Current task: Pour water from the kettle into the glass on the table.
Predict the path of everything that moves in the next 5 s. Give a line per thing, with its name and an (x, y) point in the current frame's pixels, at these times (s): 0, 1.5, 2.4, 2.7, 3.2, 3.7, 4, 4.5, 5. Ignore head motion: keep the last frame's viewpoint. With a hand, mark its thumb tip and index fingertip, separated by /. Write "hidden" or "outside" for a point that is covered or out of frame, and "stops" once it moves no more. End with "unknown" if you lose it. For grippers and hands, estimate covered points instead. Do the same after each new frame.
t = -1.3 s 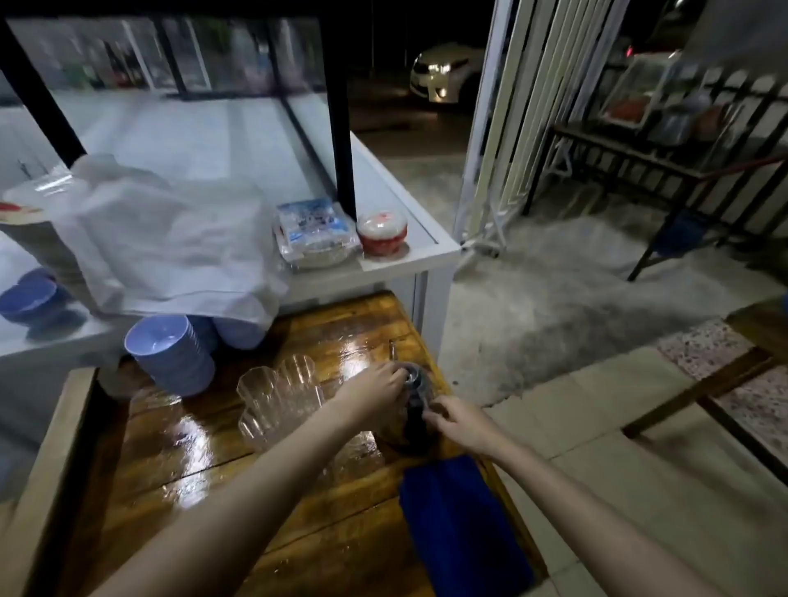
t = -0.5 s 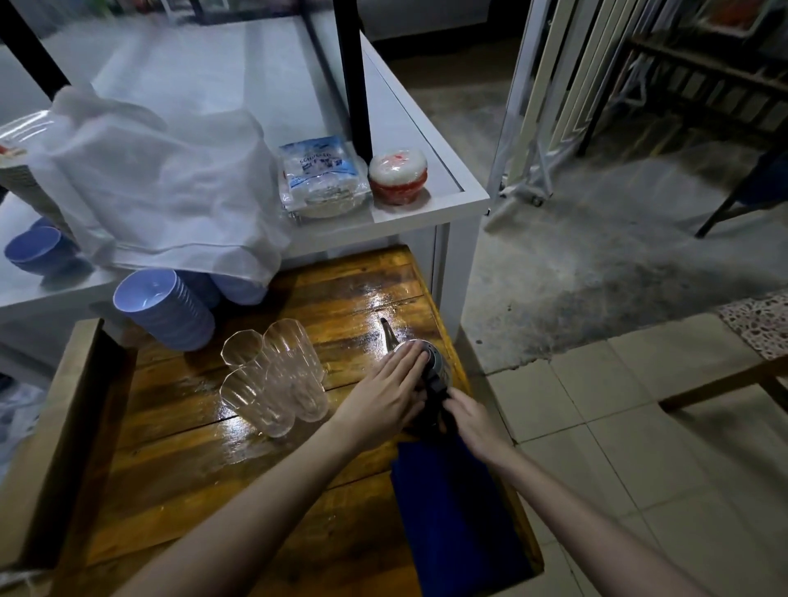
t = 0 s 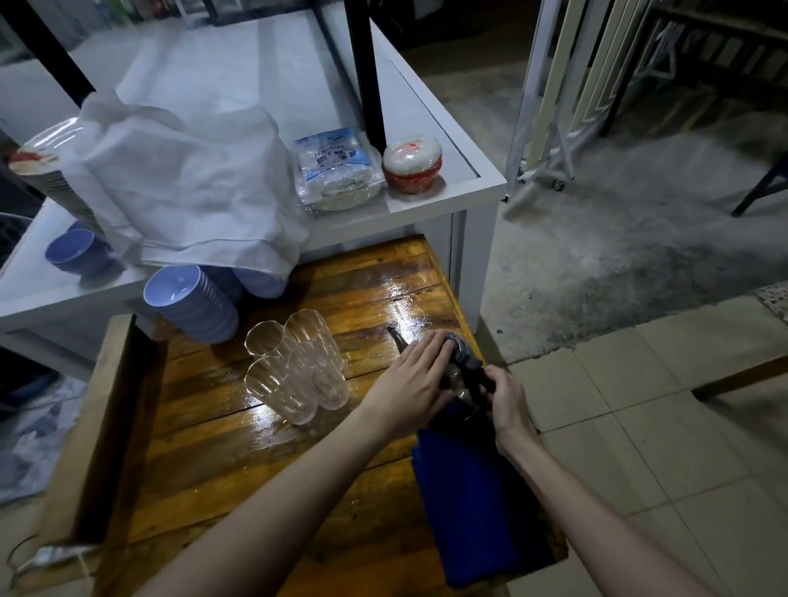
stainless steel kettle: (451, 384) (413, 353) (412, 346) (411, 342) (410, 338) (411, 334) (411, 333) (415, 342) (405, 348)
left hand: (454, 388)/(449, 336) (383, 360)/(357, 312) (379, 356)/(349, 306) (375, 354)/(343, 305) (375, 350)/(343, 303) (375, 347)/(343, 301) (375, 347)/(343, 302) (381, 345)/(352, 299) (377, 338)/(356, 291)
right hand: (489, 370)/(472, 374) (414, 304)/(417, 334) (409, 291)/(418, 323) (403, 288)/(414, 319) (398, 284)/(411, 314) (397, 280)/(408, 311) (395, 281)/(411, 309) (412, 285)/(420, 315) (424, 294)/(412, 317)

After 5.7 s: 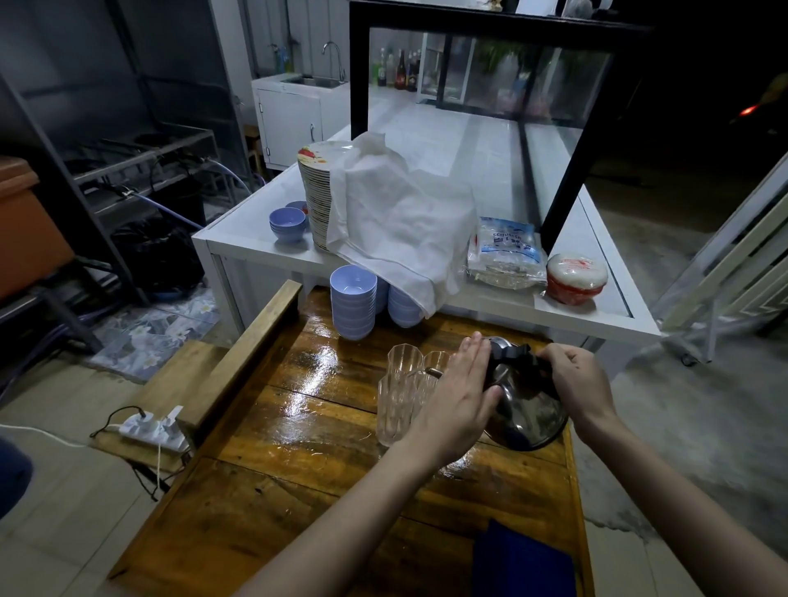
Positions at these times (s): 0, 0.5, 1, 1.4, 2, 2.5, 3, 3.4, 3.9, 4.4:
stainless steel kettle: (521, 399) (520, 394) (520, 389) (518, 387) (520, 384) (522, 382) (525, 383) (524, 379) (522, 378) (527, 403)
left hand: (498, 384)/(486, 337) (487, 384)/(476, 338) (487, 381)/(473, 335) (485, 381)/(470, 335) (487, 381)/(471, 334) (490, 379)/(474, 332) (495, 381)/(478, 333) (492, 379)/(474, 332) (490, 378)/(472, 331) (517, 378)/(512, 334)
right hand: (541, 346)/(532, 374) (532, 341)/(538, 372) (529, 335)/(536, 364) (527, 334)/(531, 362) (526, 329)/(531, 358) (530, 327)/(533, 356) (535, 329)/(540, 359) (531, 324)/(533, 355) (529, 323)/(535, 353) (561, 357)/(549, 374)

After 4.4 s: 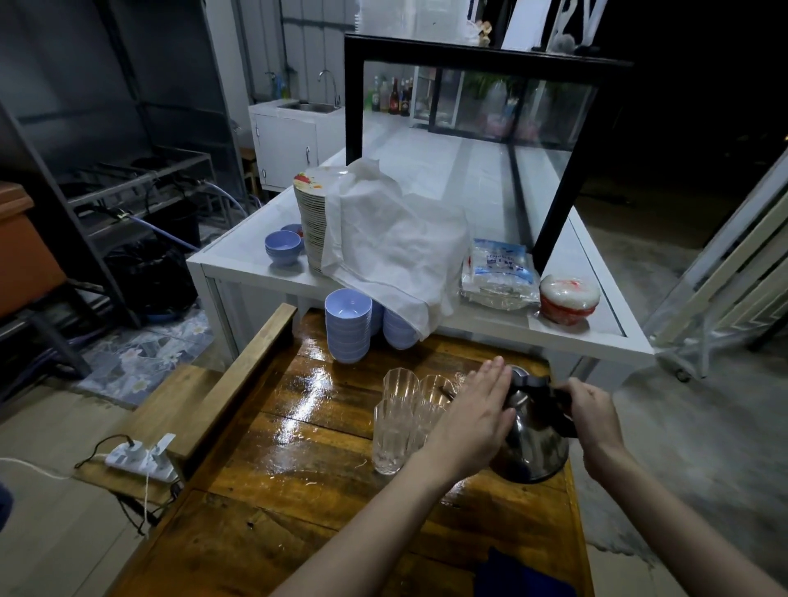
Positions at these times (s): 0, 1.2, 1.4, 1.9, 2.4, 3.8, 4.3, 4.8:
stainless steel kettle: (524, 431) (540, 394) (540, 387) (534, 381) (532, 380) (540, 360) (541, 361) (542, 377)
left hand: (514, 405)/(508, 360) (510, 391)/(493, 348) (510, 387)/(490, 345) (506, 381)/(485, 340) (505, 380)/(484, 339) (513, 367)/(484, 326) (516, 366)/(486, 326) (511, 361)/(497, 323)
right hand: (557, 382)/(546, 400) (543, 344)/(541, 366) (537, 336)/(535, 356) (531, 328)/(526, 347) (527, 326)/(523, 344) (525, 304)/(526, 321) (530, 306)/(533, 327) (549, 320)/(545, 346)

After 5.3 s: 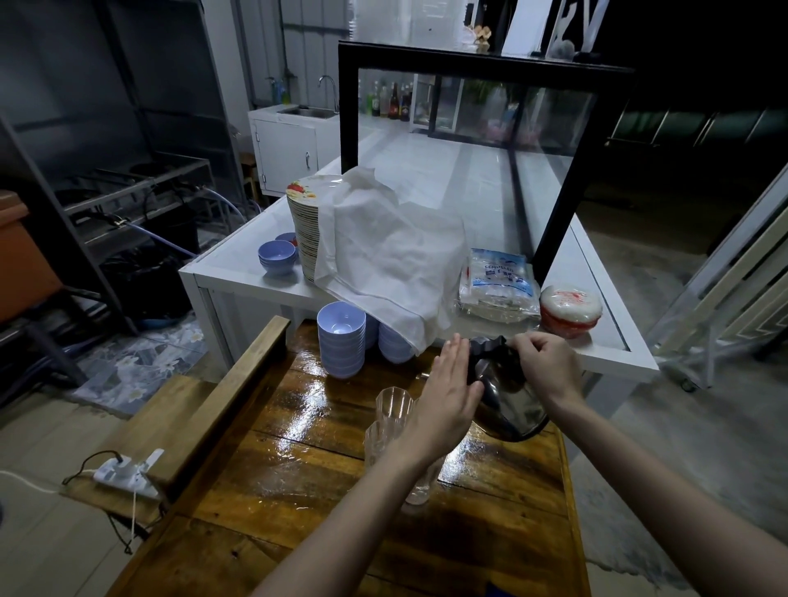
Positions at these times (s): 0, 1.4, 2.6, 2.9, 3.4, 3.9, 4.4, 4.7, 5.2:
stainless steel kettle: (504, 391) (465, 371) (451, 366) (451, 367) (451, 366) (454, 365) (522, 433) (531, 482) (531, 498)
left hand: (478, 379)/(462, 337) (446, 385)/(406, 349) (434, 384)/(391, 349) (433, 385)/(392, 351) (433, 387)/(392, 352) (432, 388)/(396, 350) (510, 411)/(510, 369) (530, 458)/(535, 418) (538, 487)/(553, 449)
right hand: (510, 334)/(503, 353) (438, 321)/(451, 338) (422, 322)/(438, 336) (423, 324)/(441, 338) (422, 323)/(438, 336) (426, 322)/(443, 340) (553, 395)/(543, 415) (573, 455)/(555, 463) (582, 494)/(565, 493)

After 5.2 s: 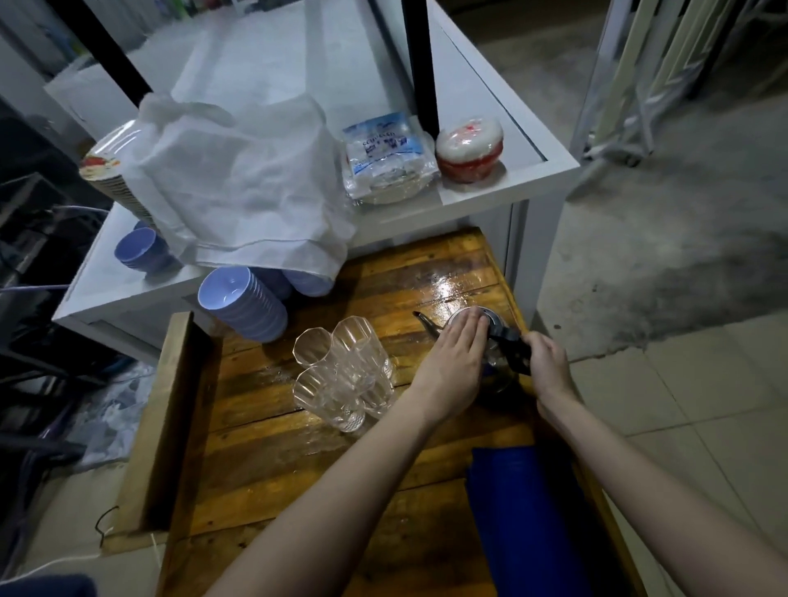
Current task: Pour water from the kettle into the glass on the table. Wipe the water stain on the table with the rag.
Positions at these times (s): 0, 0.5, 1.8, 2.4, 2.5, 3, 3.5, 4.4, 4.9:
blue rag: (527, 523) (527, 523) (406, 562) outside outside outside (169, 589) (192, 548) outside
left hand: (476, 356)/(479, 312) (446, 457)/(445, 414) (212, 571)/(194, 535) (211, 571)/(195, 535) (212, 571)/(194, 536) (209, 569)/(191, 535) (200, 568)/(193, 532) stops
right hand: (525, 337)/(509, 344) (502, 446)/(509, 433) (433, 489)/(461, 445) (312, 580)/(297, 539) outside/(303, 563) outside/(319, 540) (245, 586)/(226, 547) (268, 504)/(288, 454) outside

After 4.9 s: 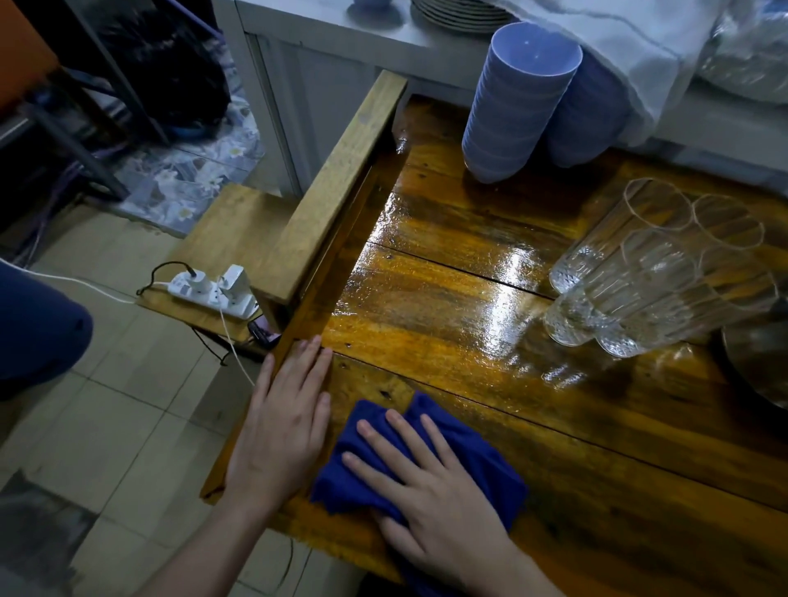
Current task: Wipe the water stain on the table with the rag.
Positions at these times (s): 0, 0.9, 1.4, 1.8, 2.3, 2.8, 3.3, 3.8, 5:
blue rag: (421, 482) (463, 321) (564, 441) (456, 458) (591, 493) (680, 530) (531, 499) (719, 550) (661, 494)
left hand: (322, 393)/(324, 346) (323, 392)/(325, 347) (321, 391)/(325, 346) (319, 393)/(324, 347) (387, 435)/(389, 391) (437, 450)/(437, 401) (437, 449)/(438, 401) (436, 447)/(436, 399) (522, 474)/(524, 420)
right hand: (370, 517)/(347, 449) (409, 321)/(417, 278) (509, 415)/(525, 372) (410, 449)/(419, 390) (522, 454)/(548, 408) (629, 492)/(657, 442) (479, 483)/(501, 426) (667, 496)/(695, 455) (611, 453)/(628, 406)

